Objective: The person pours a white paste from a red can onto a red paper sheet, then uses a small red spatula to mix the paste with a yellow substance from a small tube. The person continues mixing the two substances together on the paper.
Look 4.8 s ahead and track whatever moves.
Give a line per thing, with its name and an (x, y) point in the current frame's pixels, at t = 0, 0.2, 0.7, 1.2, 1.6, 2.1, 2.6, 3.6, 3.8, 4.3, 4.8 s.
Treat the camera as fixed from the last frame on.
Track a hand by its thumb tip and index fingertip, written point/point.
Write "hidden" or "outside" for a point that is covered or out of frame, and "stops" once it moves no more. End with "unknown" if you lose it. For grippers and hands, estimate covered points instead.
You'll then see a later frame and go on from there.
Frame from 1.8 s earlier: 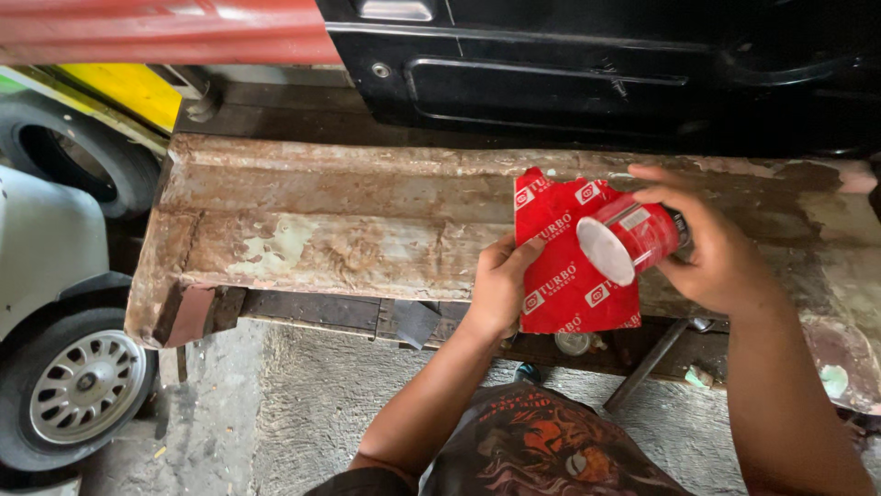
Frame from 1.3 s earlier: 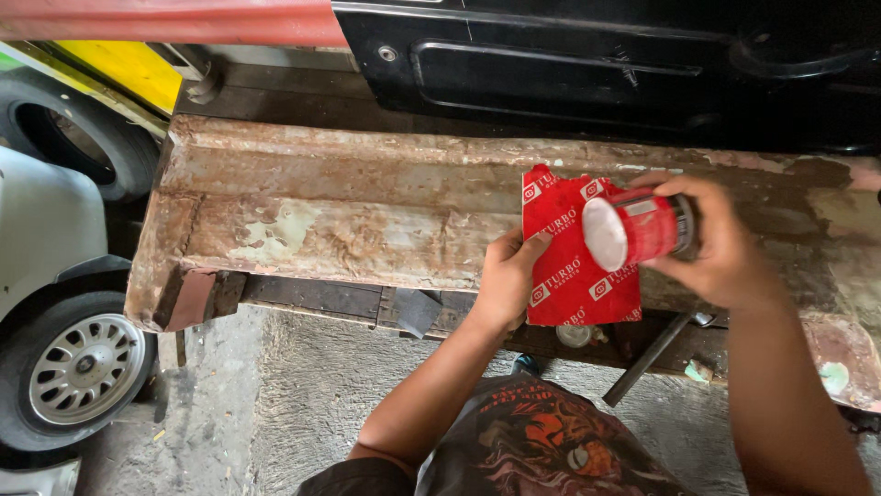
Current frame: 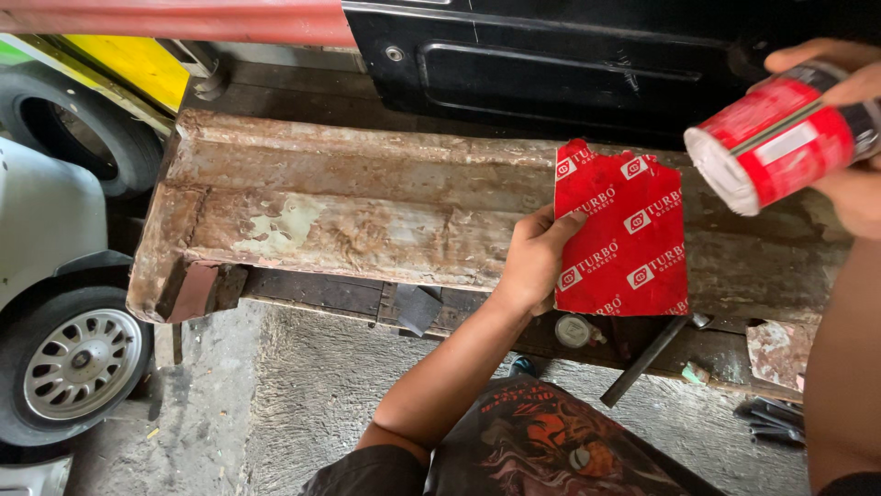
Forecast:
red TURBO paper sheet: (621, 231) (605, 255) (575, 265) (572, 259) (581, 254) (583, 250) (596, 235) (555, 255) (547, 248) (547, 245) (541, 242)
red can of white paste: (782, 141) (657, 214) (622, 241) (642, 233) (685, 216) (693, 217) (743, 183) (608, 245) (594, 240) (608, 242) (601, 246)
left hand: (577, 214)/(593, 210) (576, 217)/(593, 214) (552, 228)/(569, 221) (546, 237)/(560, 230) (545, 236)/(561, 231) (547, 231)/(560, 229) (557, 218)/(572, 215) (539, 226)/(549, 225) (534, 228)/(546, 223) (528, 230)/(540, 225) (517, 232)/(531, 225)
right hand: (780, 116)/(774, 69) (706, 224)/(656, 209) (674, 256)/(627, 227) (655, 244)/(645, 211) (680, 247)/(723, 171) (703, 255)/(742, 179) (737, 220)/(811, 148) (630, 263)/(617, 235) (617, 264)/(609, 229) (628, 269)/(626, 228) (622, 274)/(615, 234)

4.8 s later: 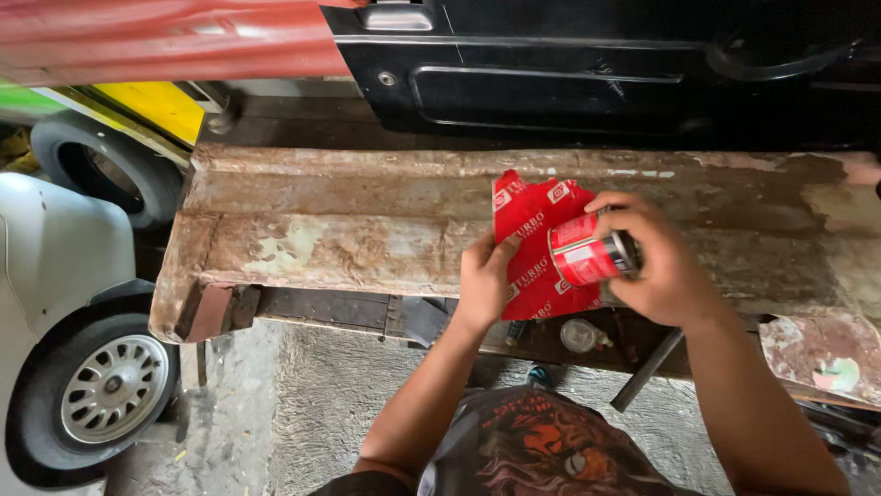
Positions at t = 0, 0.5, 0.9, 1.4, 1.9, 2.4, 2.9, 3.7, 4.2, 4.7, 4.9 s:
red TURBO paper sheet: (537, 248) (537, 254) (545, 256) (545, 253) (545, 250) (551, 249) (570, 250) (554, 262) (548, 266) (553, 259) (554, 257)
red can of white paste: (592, 248) (607, 253) (605, 255) (607, 251) (611, 251) (650, 237) (686, 223) (598, 243) (590, 249) (622, 232) (636, 216)
left hand: (512, 240)/(526, 232) (507, 243)/(521, 240) (514, 245)/(528, 238) (512, 242)/(525, 235) (519, 240)/(531, 234) (519, 238)/(532, 230) (534, 239)/(550, 232) (528, 235)/(543, 229) (525, 237)/(539, 236) (517, 243)/(532, 238) (516, 241)/(531, 234)
right hand: (615, 275)/(603, 236) (618, 280)/(621, 237) (624, 283)/(624, 235) (627, 277)/(631, 229) (620, 280)/(633, 220) (668, 276)/(673, 200) (704, 265)/(706, 182) (624, 270)/(594, 210) (612, 276)/(581, 218) (645, 269)/(618, 192) (671, 258)/(661, 176)

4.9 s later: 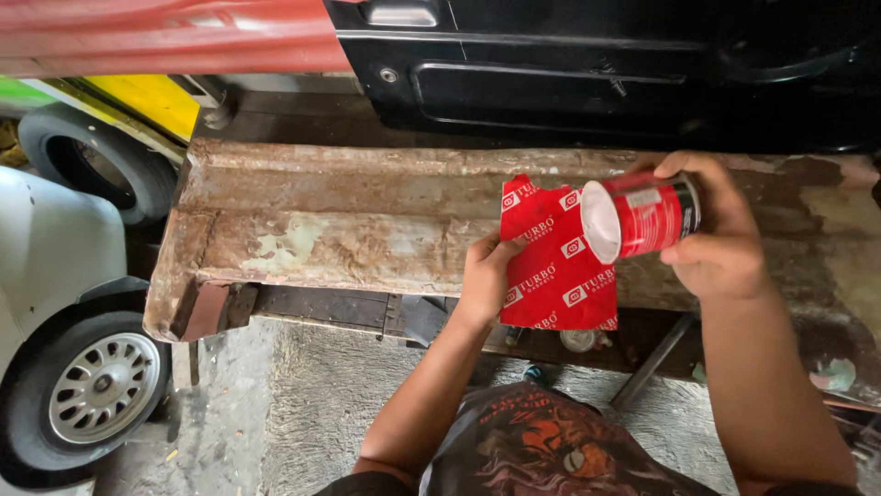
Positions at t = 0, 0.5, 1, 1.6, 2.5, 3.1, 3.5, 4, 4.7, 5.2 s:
red TURBO paper sheet: (556, 256) (553, 254) (549, 252) (539, 257) (498, 271) (496, 260) (500, 268) stops
red can of white paste: (640, 216) (637, 230) (612, 240) (590, 235) (598, 276) (603, 269) stops
round metal can lid: (577, 339) (577, 339) (577, 339) (577, 339) (577, 339) (577, 339) (577, 339) (577, 339) (566, 339) (557, 331)
left hand: (518, 240)/(533, 233) (519, 237)/(534, 232) (519, 235)/(534, 227) (514, 232)/(528, 224) (468, 263)/(476, 251) (469, 248)/(454, 222) (464, 274)/(445, 251) (553, 346)/(551, 320) (561, 356)/(567, 311) (564, 350)/(555, 304)
right hand: (675, 259)/(666, 177) (672, 268)/(649, 188) (610, 272)/(610, 188) (605, 263)/(609, 195) (571, 295)/(602, 237) (562, 272)/(603, 225) (613, 304)/(629, 292) (575, 334)/(600, 299) (563, 333)/(588, 314) (595, 322)/(607, 294)

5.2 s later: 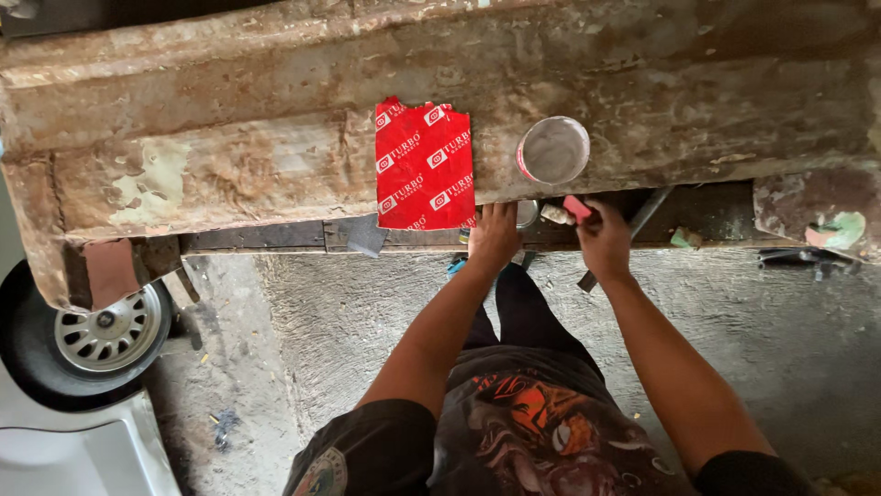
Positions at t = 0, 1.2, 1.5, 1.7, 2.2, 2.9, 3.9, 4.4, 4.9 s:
red TURBO paper sheet: (425, 164) (433, 144) (437, 150) (438, 159) (436, 161) (446, 162) (476, 164) stops
small red spatula: (578, 209) (615, 128) (587, 139) (586, 143) (607, 134) (586, 134) (573, 136) (568, 146) (566, 153)
left hand: (534, 226)/(521, 177) (465, 139)/(454, 139) (454, 142)/(444, 139) (444, 149)/(437, 138) (419, 150)/(377, 115) (436, 138)/(409, 118) (447, 139)/(447, 132) (448, 146)/(446, 138) (447, 147)/(444, 139)
right hand: (562, 198)/(575, 162) (616, 125)/(635, 116) (588, 123)/(605, 117) (597, 125)/(606, 118) (614, 116)/(626, 102) (585, 120)/(598, 104) (568, 131)/(585, 118) (563, 127)/(576, 122) (558, 140)/(563, 134)

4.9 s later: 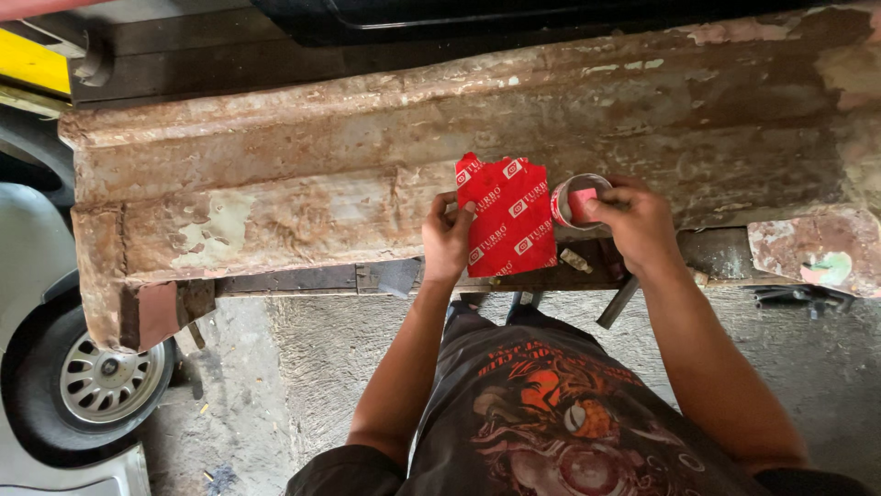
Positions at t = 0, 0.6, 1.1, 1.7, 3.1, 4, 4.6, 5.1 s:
red TURBO paper sheet: (507, 215) (509, 215) (510, 216) (508, 217) (508, 218) (487, 212) (548, 205) (534, 199)
small red spatula: (584, 204) (590, 201) (597, 206) (603, 203) (596, 208) (630, 188) (602, 178) (556, 189)
left hand: (474, 199)/(470, 191) (476, 197)/(471, 190) (477, 198)/(472, 192) (474, 198)/(470, 192) (472, 204)/(467, 197) (445, 201)/(443, 196) (499, 185)/(497, 177) (487, 177)/(483, 183)
right hand: (577, 193)/(580, 187) (587, 181)/(582, 173) (600, 186)/(598, 181) (605, 186)/(610, 182) (606, 189)/(597, 181) (650, 173)/(643, 166) (627, 177)/(628, 171) (577, 200)/(588, 196)

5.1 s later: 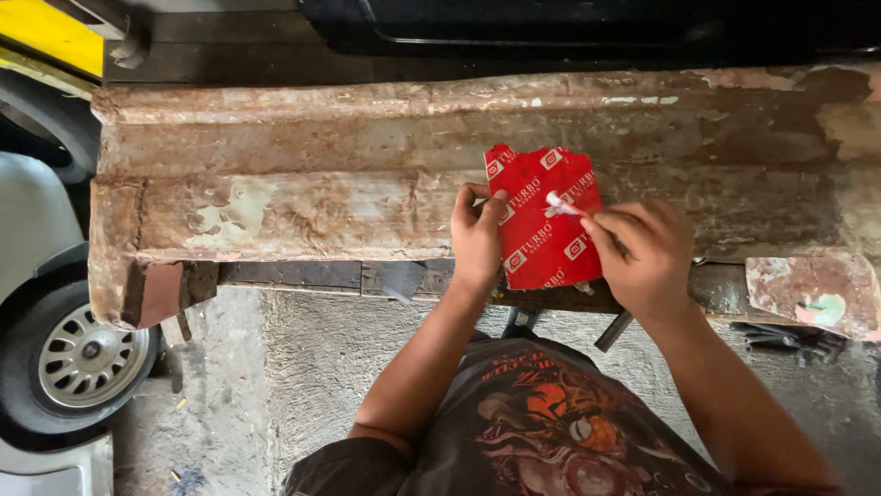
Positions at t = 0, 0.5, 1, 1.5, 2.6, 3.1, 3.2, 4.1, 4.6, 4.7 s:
red TURBO paper sheet: (544, 218) (545, 222) (535, 217) (540, 220) (527, 213) stops
small red spatula: (569, 208) (580, 202) (572, 199) (592, 176) (550, 229) (571, 208) (586, 202) (583, 206) (578, 208) (589, 198)
left hand: (501, 193)/(496, 198) (507, 208)/(500, 211) (497, 211)/(490, 214) (493, 217)/(486, 221) (481, 202)/(474, 208) (479, 205)/(472, 212) (478, 205)/(471, 212) (473, 195)/(473, 194) (474, 203)/(471, 201) (476, 202)/(471, 200)
right hand: (587, 220)/(599, 217) (593, 207)/(598, 200) (580, 210)/(587, 210) (602, 179)/(614, 183) (570, 252)/(568, 241) (588, 225)/(590, 215) (601, 204)/(608, 196) (608, 206)/(606, 195) (591, 206)/(596, 190) (598, 199)/(604, 182)

